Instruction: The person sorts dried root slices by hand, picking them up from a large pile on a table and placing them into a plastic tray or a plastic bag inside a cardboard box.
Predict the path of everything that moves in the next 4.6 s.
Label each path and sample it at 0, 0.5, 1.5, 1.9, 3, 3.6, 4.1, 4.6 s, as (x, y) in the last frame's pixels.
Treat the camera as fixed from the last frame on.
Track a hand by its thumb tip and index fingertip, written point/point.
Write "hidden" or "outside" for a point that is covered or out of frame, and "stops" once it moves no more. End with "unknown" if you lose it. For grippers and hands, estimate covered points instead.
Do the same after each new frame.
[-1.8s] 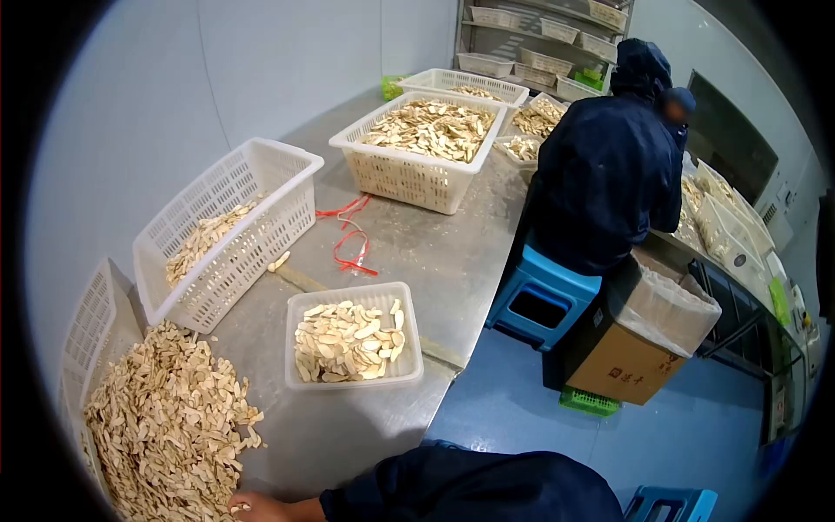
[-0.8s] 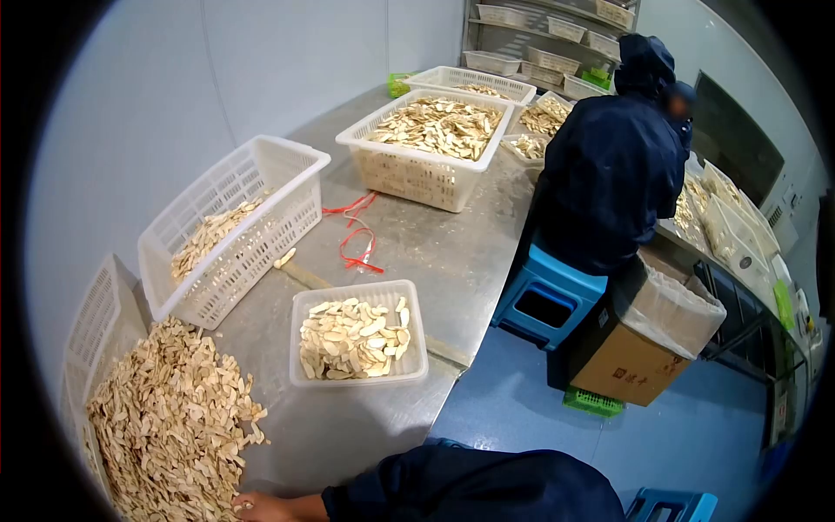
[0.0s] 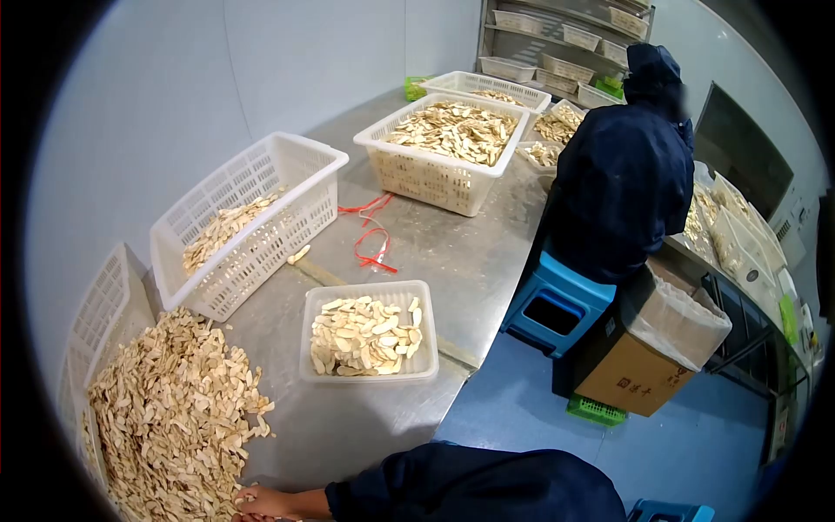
handful of dried root slices: (245, 499) (267, 507) (261, 512) (265, 514) (255, 494) (256, 498) (262, 506) (268, 514)
left hand: (245, 512)/(238, 511) outside outside outside outside outside outside outside
right hand: (239, 515)/(232, 494) (244, 499)/(238, 496) (238, 505)/(238, 505) (243, 509)/(242, 507) (234, 484)/(235, 485) (232, 488)/(232, 487) (241, 501)/(236, 500) (243, 510)/(242, 509)

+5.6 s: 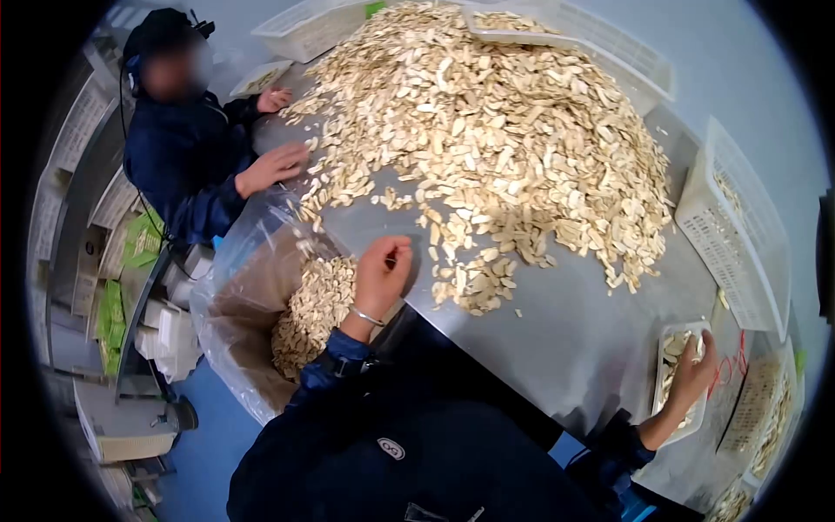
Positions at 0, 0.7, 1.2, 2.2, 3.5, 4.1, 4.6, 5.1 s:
cluster of loose root slices: (475, 282) (450, 270) hidden hidden hidden hidden hidden hidden
left hand: (410, 253)/(409, 246) (439, 280)/(434, 256) (508, 307)/(513, 292) (397, 223)/(395, 203) (365, 215)/(361, 205) (383, 238)/(389, 230) (430, 222)/(429, 207) (427, 219)/(434, 209)
right hand: (688, 339)/(702, 331) (500, 281)/(500, 267) (532, 261)/(525, 259) (528, 261)/(522, 259) (524, 263)/(518, 262) stops

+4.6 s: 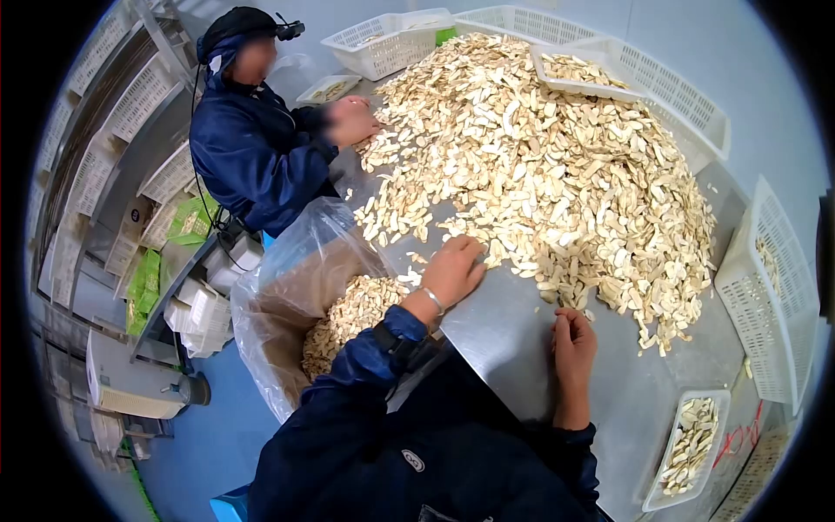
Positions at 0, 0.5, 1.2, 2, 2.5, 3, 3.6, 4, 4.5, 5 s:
small bunch of dried root slices: hidden hidden (513, 286) (545, 349) (548, 349) (550, 351) (549, 351) hidden hidden hidden
long pale root slice: hidden hidden hidden hidden hidden hidden (539, 281) (553, 307) (553, 309) (562, 308)
left hand: (481, 265)/(482, 250) (479, 261)/(487, 252) (500, 278)/(505, 268) (519, 278)/(519, 274) (534, 296)/(535, 289) (528, 276)/(528, 268) (532, 286)/(532, 282) (547, 312)/(547, 313) stops
right hand: (562, 317)/(555, 316) (560, 319)/(556, 317) (538, 320)/(531, 309) (547, 321)/(541, 313) (558, 314)/(546, 309) (552, 320)/(545, 315) (551, 321)/(544, 315) (551, 320)/(547, 317) (555, 321)/(558, 320) (561, 321)/(562, 323)

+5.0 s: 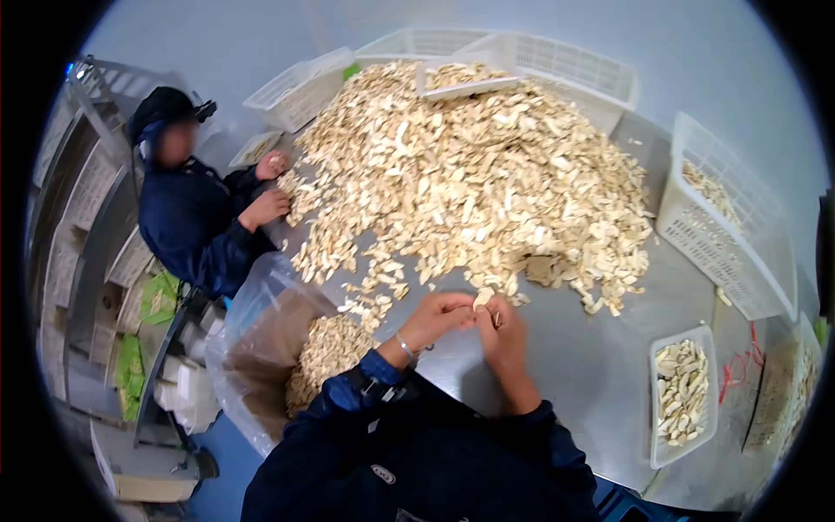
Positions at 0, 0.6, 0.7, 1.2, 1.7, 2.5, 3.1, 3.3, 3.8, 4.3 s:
long pale root slice: (483, 298) (589, 35) (591, 13) hidden hidden hidden hidden hidden hidden hidden
left hand: (468, 310)/(477, 306) (456, 325)/(464, 321) (451, 327)/(457, 328) (411, 308)/(410, 296) (395, 273)/(391, 262) (453, 274)/(450, 251) (420, 248)/(424, 241) (419, 251)/(417, 248) (435, 244)/(433, 240) (446, 256)/(447, 248)
right hand: (483, 309)/(485, 311) (578, 111)/(582, 125) (549, 137)/(548, 148) (484, 291)/(477, 290) (483, 295)/(477, 295) (480, 296)/(473, 297) (477, 298)/(470, 298) (473, 299)/(465, 299) (473, 298)/(466, 300) (483, 293)/(473, 295)

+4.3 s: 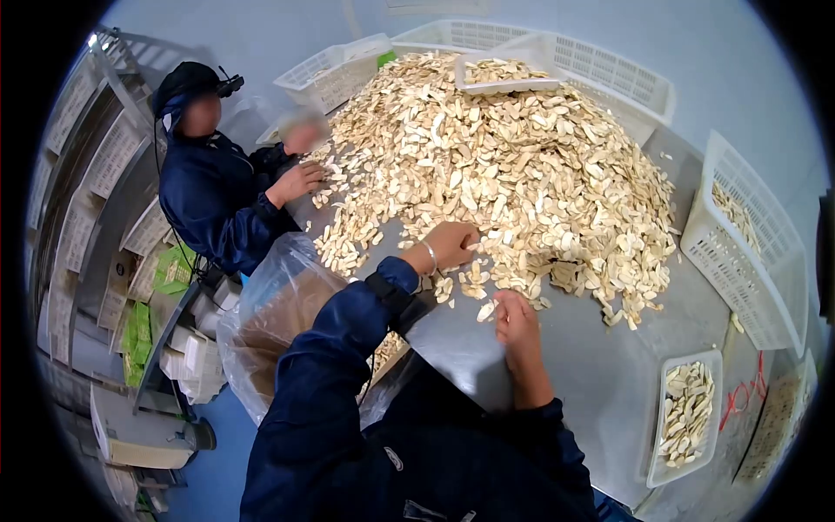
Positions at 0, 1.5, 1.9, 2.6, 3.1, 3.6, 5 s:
left hand: (473, 253)/(475, 244) (436, 289)/(437, 286) (433, 268)/(434, 261) (424, 260)/(427, 255) (416, 260)/(418, 254) (424, 279)/(428, 269) (393, 291)/(391, 283)
right hand: (508, 294)/(497, 295) (501, 301)/(494, 297) (502, 302)/(494, 298) (498, 299)/(486, 300) (493, 302)/(485, 300) stops

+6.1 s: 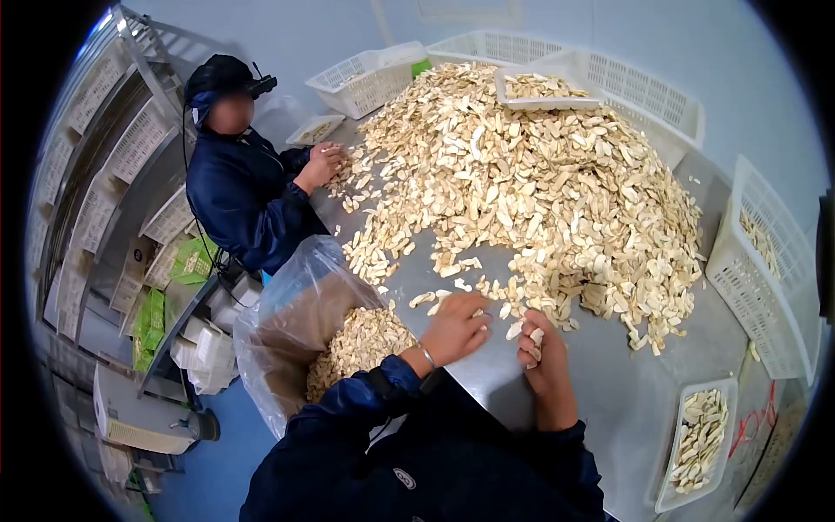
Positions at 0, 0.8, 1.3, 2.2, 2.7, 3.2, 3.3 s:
cluster of loose root slices: hidden hidden hidden (448, 272) (448, 272) (414, 284) (416, 290)
left hand: (484, 327)/(483, 318) (431, 268)/(436, 256) (443, 267)/(441, 257) (496, 309)/(498, 307) (515, 316)/(515, 294) (412, 285)/(413, 277) (405, 282)/(408, 273)
right hand: (537, 315)/(531, 319) (541, 317)/(536, 314) (541, 319)/(535, 316) (522, 323)/(519, 317) (532, 321)/(530, 315) (533, 320)/(530, 312) (539, 319)/(537, 311)

